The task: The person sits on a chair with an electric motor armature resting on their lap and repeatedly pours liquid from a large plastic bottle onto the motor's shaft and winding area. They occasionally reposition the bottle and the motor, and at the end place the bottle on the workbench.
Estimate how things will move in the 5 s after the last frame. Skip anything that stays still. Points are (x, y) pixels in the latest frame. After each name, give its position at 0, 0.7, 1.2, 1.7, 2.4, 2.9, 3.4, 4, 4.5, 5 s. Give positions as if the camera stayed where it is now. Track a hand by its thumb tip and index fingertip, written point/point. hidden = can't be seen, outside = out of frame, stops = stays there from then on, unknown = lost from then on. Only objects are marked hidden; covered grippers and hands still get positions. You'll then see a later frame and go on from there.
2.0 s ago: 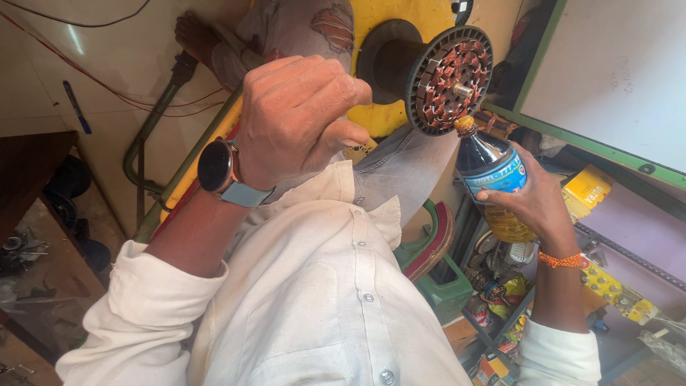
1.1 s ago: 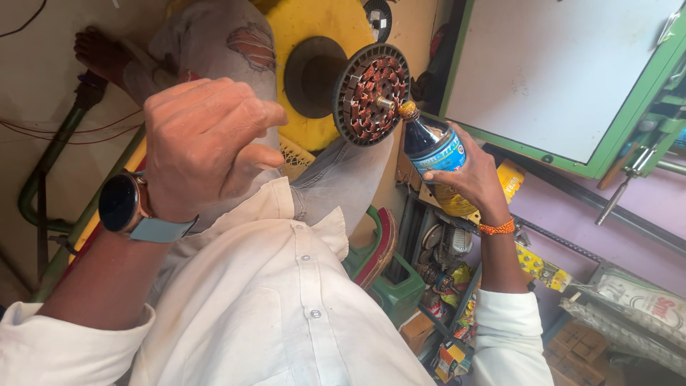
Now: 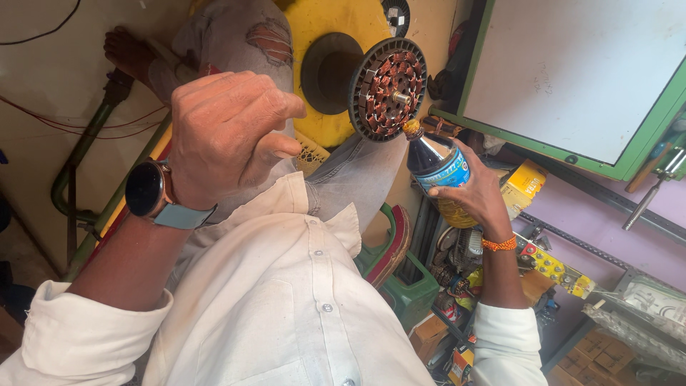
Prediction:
large plastic bottle with blue label: (441, 174) (431, 180) (426, 180) (425, 175) (427, 170) (427, 156) (427, 146) (420, 161) (414, 195) (442, 213)
left hand: (305, 144)/(292, 114) (310, 147)/(295, 113) (314, 148)/(294, 117) (316, 150)/(295, 121) (327, 152)/(299, 125) (335, 154)/(301, 121) (330, 153)/(304, 119) (320, 149)/(295, 117) (297, 116)/(274, 100) (265, 69)/(236, 69)
right hand: (428, 196)/(453, 141) (417, 203)/(445, 146) (410, 207)/(440, 145) (409, 204)/(440, 137) (409, 201)/(442, 134) (410, 190)/(442, 118) (409, 180)/(444, 106) (402, 191)/(436, 127) (405, 218)/(426, 176) (443, 226)/(453, 211)

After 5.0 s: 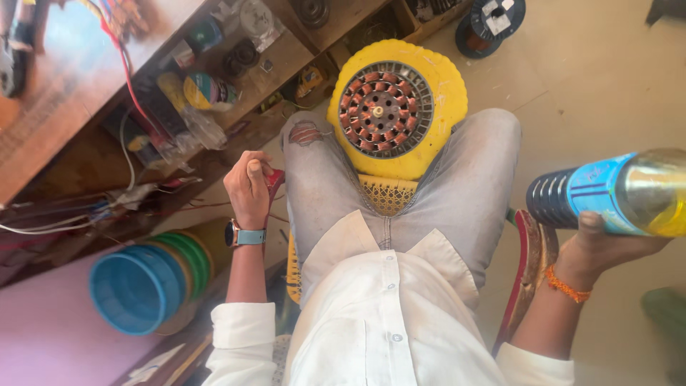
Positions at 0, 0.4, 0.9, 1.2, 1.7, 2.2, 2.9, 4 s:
large plastic bottle with blue label: (609, 196) (576, 183) (584, 175) (579, 174) (581, 172) (581, 170) (582, 166) (435, 42)
left hand: (254, 155)/(268, 161) (257, 152)/(266, 158) (254, 154)/(266, 160) (254, 156)/(267, 160) (254, 155)/(265, 160) (253, 155)/(266, 159) (263, 151)/(276, 156) (316, 176)/(309, 165)
right hand: (588, 216)/(670, 184) (541, 205)/(626, 169) (563, 186)/(619, 161) (559, 186)/(605, 164) (558, 185)/(636, 151) (559, 184)/(631, 153) (553, 183)/(647, 140) (453, 87)/(418, 17)

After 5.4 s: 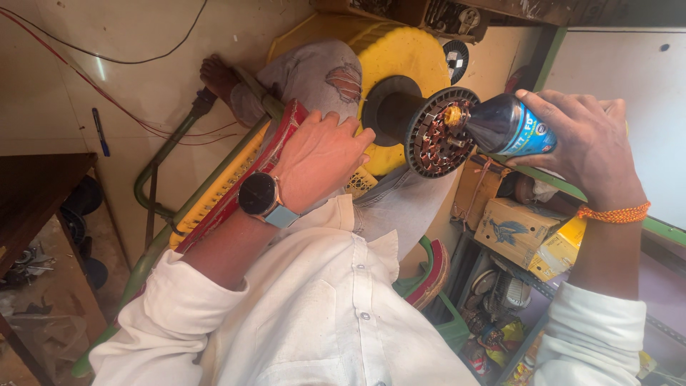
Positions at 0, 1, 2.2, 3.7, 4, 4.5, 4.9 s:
large plastic bottle with blue label: (521, 127) (537, 134) (499, 194) (492, 190) (463, 191) (482, 234) (482, 234)
left hand: (363, 161)/(358, 145) (360, 162)/(357, 145) (357, 162)/(352, 146) (348, 157)/(349, 140) (341, 150)/(345, 132) (323, 112)/(322, 99) (301, 103)/(297, 84)
right hand: (514, 164)/(524, 93) (521, 170)/(547, 104) (482, 227)/(504, 166) (474, 217)/(497, 162) (442, 217)/(472, 168) (473, 257)/(488, 210) (474, 257)/(485, 213)

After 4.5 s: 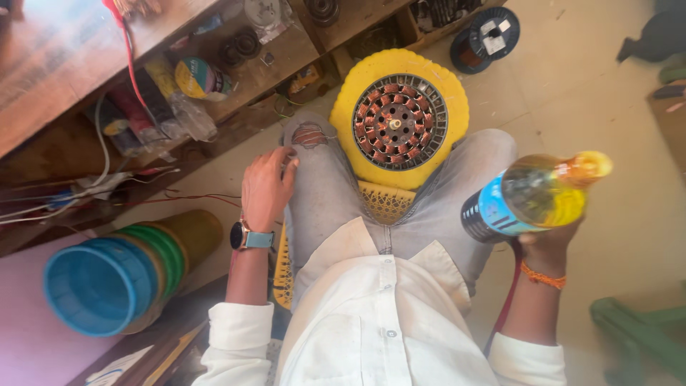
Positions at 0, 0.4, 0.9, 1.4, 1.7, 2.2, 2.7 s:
large plastic bottle with blue label: (522, 198) (535, 198) (506, 200) (473, 196) (95, 56) outside outside
left hand: (296, 164)/(293, 155) (291, 165)/(284, 155) (295, 165)/(287, 155) (310, 161)/(300, 146) (309, 137)/(297, 130) (289, 150)/(291, 144) outside
right hand: (522, 234)/(548, 163) (533, 234)/(557, 169) (504, 233)/(530, 176) (465, 242)/(509, 154) (136, 136)/(115, 21) (109, 105)/(47, 55) outside

